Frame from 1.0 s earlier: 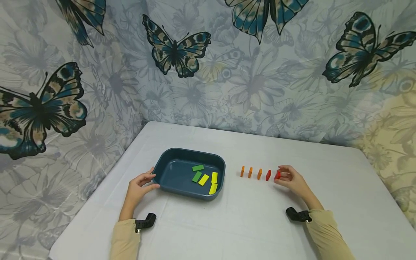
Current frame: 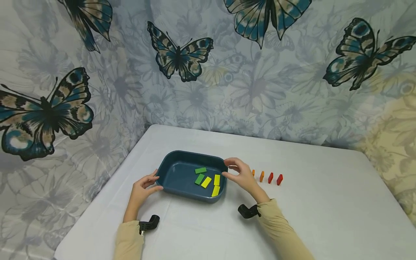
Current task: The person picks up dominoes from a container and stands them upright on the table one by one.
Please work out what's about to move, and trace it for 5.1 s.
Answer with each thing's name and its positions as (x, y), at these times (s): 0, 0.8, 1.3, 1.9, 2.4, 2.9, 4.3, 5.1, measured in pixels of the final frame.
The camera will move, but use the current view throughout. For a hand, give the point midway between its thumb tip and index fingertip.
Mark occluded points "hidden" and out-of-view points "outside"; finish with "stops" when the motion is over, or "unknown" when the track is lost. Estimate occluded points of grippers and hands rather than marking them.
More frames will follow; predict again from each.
yellow domino: (206, 182) (206, 182) (205, 183) (206, 185) (203, 180) (212, 172) (243, 187) (244, 187)
right hand: (229, 168) (211, 180) (211, 185) (210, 188) (206, 184) (217, 172) (249, 187) (249, 187)

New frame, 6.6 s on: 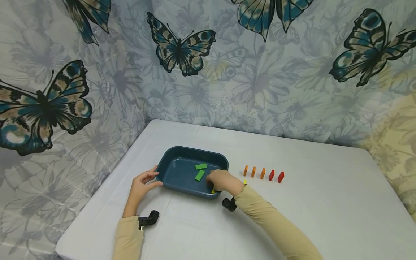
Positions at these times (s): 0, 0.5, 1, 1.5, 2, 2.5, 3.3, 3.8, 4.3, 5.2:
yellow domino: (214, 191) (207, 187) (204, 180) (234, 166) (258, 182) (254, 185) stops
yellow domino: (219, 177) (219, 177) (219, 177) (219, 177) (219, 177) (219, 177) (219, 177) (219, 177) (214, 179) (207, 182)
right hand: (217, 188) (215, 187) (208, 181) (237, 170) (262, 185) (259, 186) (253, 177) (220, 174) (219, 177) (213, 183)

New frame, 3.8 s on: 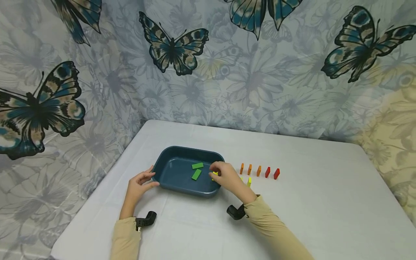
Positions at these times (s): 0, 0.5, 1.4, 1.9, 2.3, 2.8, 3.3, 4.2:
yellow domino: (215, 174) (211, 177) (204, 181) (204, 181) (204, 182) (198, 177) (216, 172) (259, 180)
right hand: (215, 173) (215, 176) (209, 181) (209, 180) (211, 182) (203, 178) (220, 172) (264, 181)

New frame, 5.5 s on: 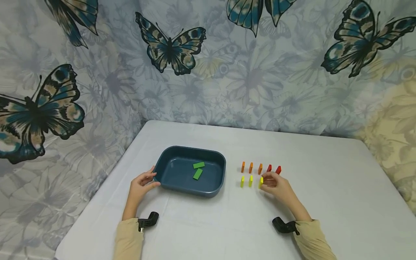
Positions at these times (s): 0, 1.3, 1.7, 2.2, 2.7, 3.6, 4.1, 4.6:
green domino: (198, 173) (199, 178) (198, 168) (246, 187) (270, 184) stops
right hand: (267, 183) (205, 179) (204, 171) (250, 185) (276, 185) (276, 184) (258, 173) (206, 160)

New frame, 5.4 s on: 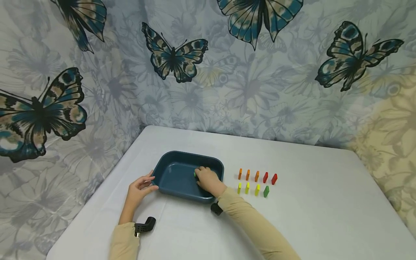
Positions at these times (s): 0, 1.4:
green domino: (196, 173) (224, 170)
right hand: (202, 179) (225, 168)

